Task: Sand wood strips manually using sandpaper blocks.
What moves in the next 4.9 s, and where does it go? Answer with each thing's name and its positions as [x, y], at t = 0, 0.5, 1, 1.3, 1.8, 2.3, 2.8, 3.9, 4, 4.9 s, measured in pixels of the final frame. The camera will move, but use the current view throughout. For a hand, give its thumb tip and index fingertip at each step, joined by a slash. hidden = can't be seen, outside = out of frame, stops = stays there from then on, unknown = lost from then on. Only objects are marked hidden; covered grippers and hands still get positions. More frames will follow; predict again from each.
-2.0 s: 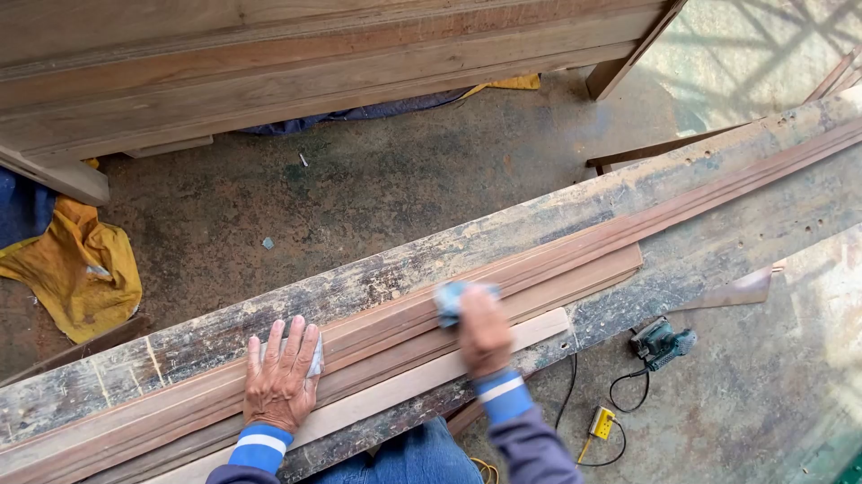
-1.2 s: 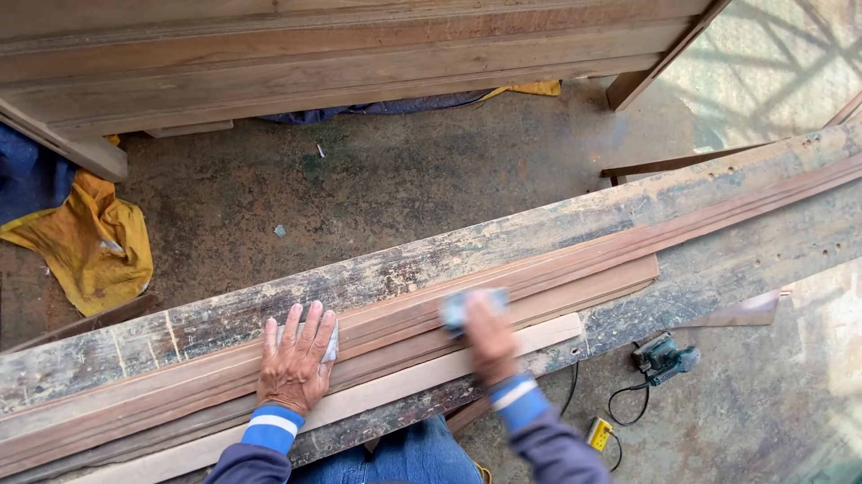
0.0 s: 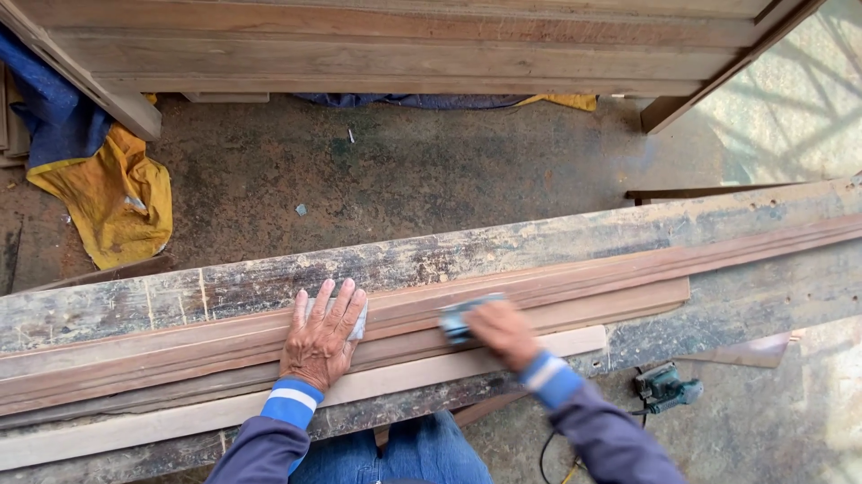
blue sandpaper block: [466, 319] [454, 318] [456, 318] [552, 295] [577, 294] [579, 286] [543, 295] [424, 289] [437, 285] [459, 306]
left hand: [356, 334]/[363, 292] [355, 336]/[361, 293] [354, 335]/[360, 292] [353, 331]/[359, 291] [351, 335]/[362, 292] [352, 332]/[358, 291] [350, 332]/[358, 289] [337, 336]/[351, 289] [341, 332]/[349, 287] [342, 330]/[349, 287]
right hand: [479, 329]/[467, 314] [468, 329]/[456, 316] [472, 328]/[458, 317] [565, 298]/[552, 288] [585, 294]/[574, 284] [584, 293]/[569, 284] [555, 305]/[544, 295] [440, 300]/[425, 286] [450, 304]/[437, 289] [470, 314]/[458, 300]

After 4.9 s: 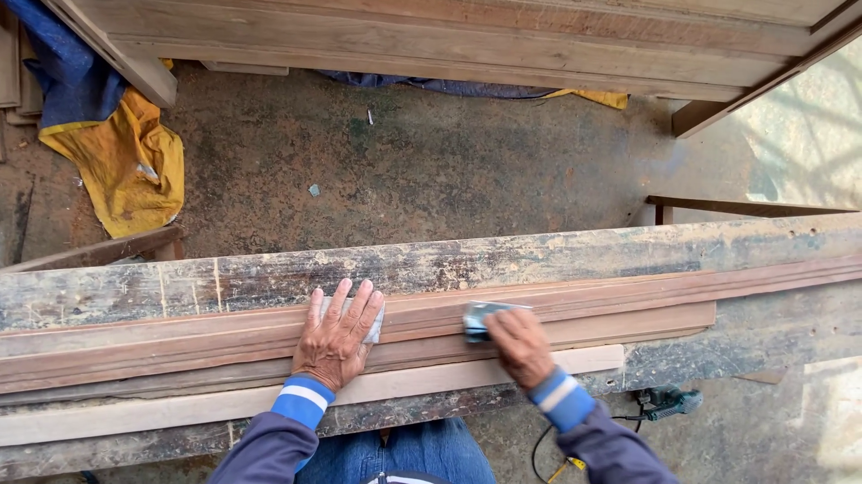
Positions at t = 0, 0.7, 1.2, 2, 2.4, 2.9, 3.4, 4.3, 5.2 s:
blue sandpaper block: [489, 320] [474, 322] [519, 313] [584, 307] [639, 299] [595, 304] [583, 309] [653, 292] [597, 297]
right hand: [500, 330]/[489, 315] [483, 336]/[471, 323] [531, 324]/[515, 315] [602, 314]/[589, 303] [637, 311]/[641, 295] [604, 308]/[598, 303] [573, 308]/[574, 305] [646, 294]/[651, 291] [590, 303]/[598, 293]

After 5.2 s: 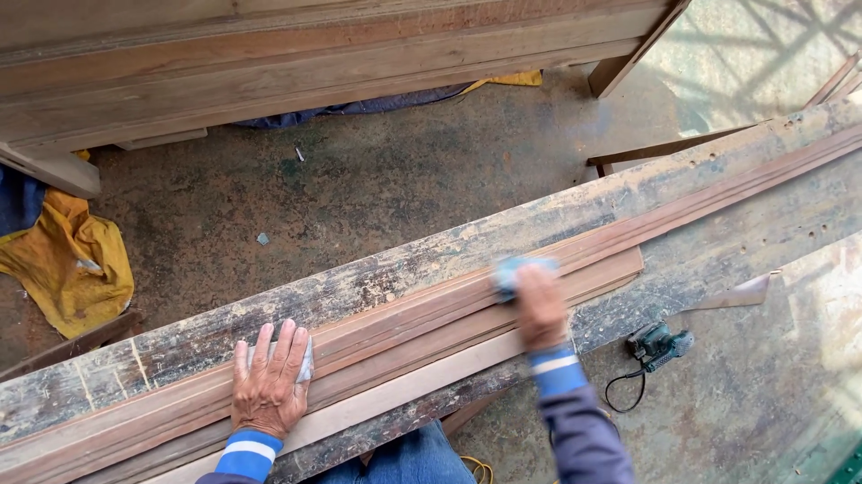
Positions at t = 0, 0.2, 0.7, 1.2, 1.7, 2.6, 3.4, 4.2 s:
blue sandpaper block: [520, 276] [578, 254] [518, 279] [473, 296] [323, 358] [170, 415] [278, 366] [307, 354]
grey sandpaper piece: [292, 358] [291, 358] [291, 358] [131, 407] [49, 447] [43, 442] [51, 434] [54, 433]
long grooved reddish wood strip: [415, 316] [414, 315] [412, 314] [322, 353] [272, 367] [228, 375] [272, 357] [281, 353]
left hand: [305, 376]/[304, 331] [307, 370]/[303, 331] [305, 369]/[302, 328] [134, 420]/[132, 378] [67, 464]/[61, 419] [58, 461]/[55, 414] [65, 452]/[60, 406] [66, 445]/[64, 403]
right hand: [516, 283]/[519, 272] [577, 262]/[576, 262] [516, 287]/[514, 272] [470, 310]/[464, 295] [310, 363]/[320, 354] [183, 416]/[160, 408] [274, 369]/[274, 359] [309, 361]/[301, 359]

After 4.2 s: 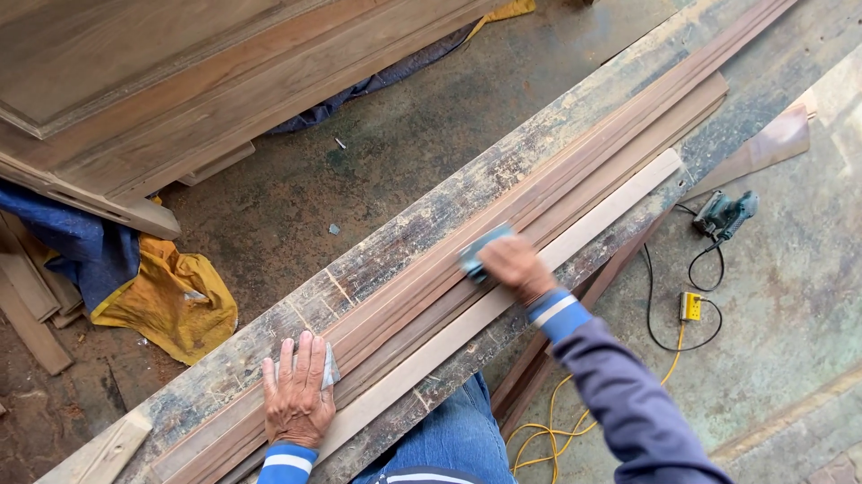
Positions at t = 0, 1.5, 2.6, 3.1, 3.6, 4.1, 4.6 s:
blue sandpaper block: [483, 251] [469, 290] [489, 281] [462, 305] [414, 333] [330, 388] [372, 354]
grey sandpaper piece: [318, 366] [355, 333] [360, 340] [263, 412] [256, 414] [241, 416] [246, 418]
long grooved reddish wood strip: [461, 258] [473, 263] [463, 283] [440, 300] [393, 333] [373, 338] [395, 320]
left hand: [326, 377]/[320, 339] [362, 327]/[331, 324] [374, 328]/[342, 323] [271, 402]/[239, 394] [272, 406]/[234, 392] [262, 407]/[222, 392] [265, 409]/[229, 395]
right hand: [484, 259]/[483, 254] [487, 281]/[469, 280] [500, 265]/[485, 270] [477, 302]/[459, 303] [426, 327]/[405, 329] [353, 383]/[325, 380] [389, 349]/[367, 346]

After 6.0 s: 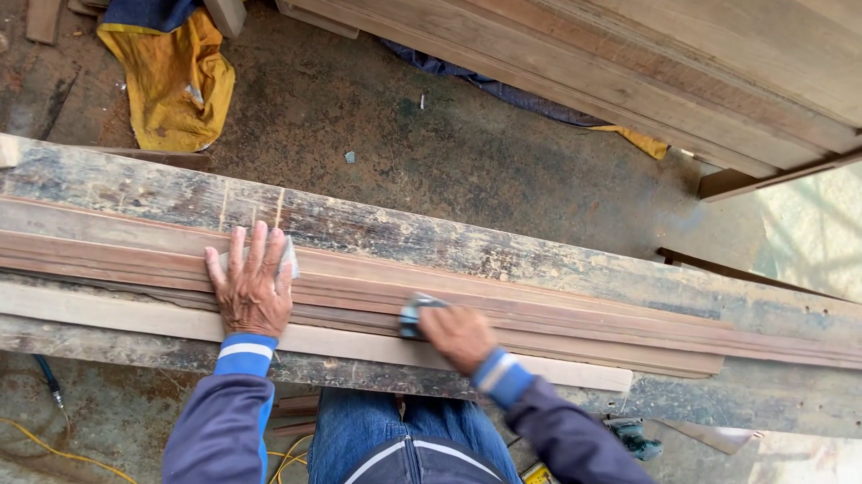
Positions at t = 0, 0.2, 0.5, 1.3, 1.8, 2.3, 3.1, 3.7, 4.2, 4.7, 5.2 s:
blue sandpaper block: [422, 317] [600, 345] [508, 322] [418, 315] [331, 299] [321, 301] [137, 265] [52, 257] [86, 267] [249, 334] [92, 307]
grey sandpaper piece: [273, 258] [279, 259] [278, 260] [273, 261] [269, 261] [268, 261] outside outside outside outside outside
long grooved reddish wood strip: [431, 305] [432, 308] [437, 311] [418, 309] [399, 307] [358, 309] [232, 278] [191, 281] [192, 289] [138, 314] [168, 313]
left hand: [287, 264]/[279, 231] [288, 266]/[282, 233] [291, 265]/[283, 234] [291, 269]/[281, 234] [287, 265]/[276, 231] [289, 261]/[275, 224] [4, 180]/outside [20, 189]/outside [23, 195]/outside outside outside
right hand: [439, 326]/[427, 308] [612, 352]/[602, 336] [520, 334]/[514, 317] [437, 330]/[420, 310] [354, 310]/[341, 297] [339, 322]/[323, 302] [163, 288]/[136, 265] [73, 285]/[47, 263] [112, 295]/[84, 270] [257, 349]/[249, 332] [81, 317]/[80, 296]

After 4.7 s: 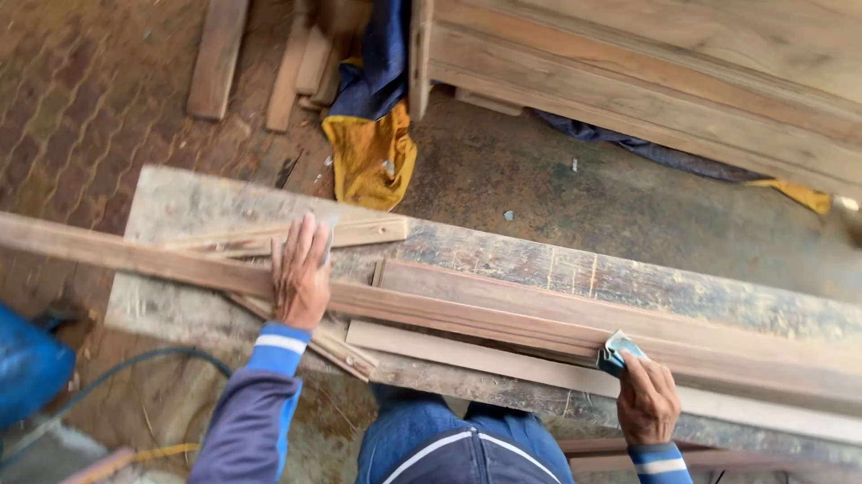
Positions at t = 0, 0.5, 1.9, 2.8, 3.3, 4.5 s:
blue sandpaper block: [620, 354] [500, 335] [429, 313] [314, 297] [284, 295] [381, 308]
grey sandpaper piece: [315, 245] [327, 260] [262, 246] [251, 232] [180, 216] [180, 219]
long grooved reddish wood strip: [559, 337] [555, 338] [555, 325] [440, 316] [429, 315] [493, 319]
left hand: [327, 261]/[322, 224] [340, 304]/[353, 272] [280, 284]/[283, 253] [274, 269]/[272, 235] [214, 248]/[206, 215] [211, 250]/[208, 221]
right hand: [628, 366]/[625, 351] [487, 343]/[494, 327] [433, 329]/[424, 311] [315, 325]/[287, 294] [290, 315]/[262, 293] [380, 334]/[361, 309]

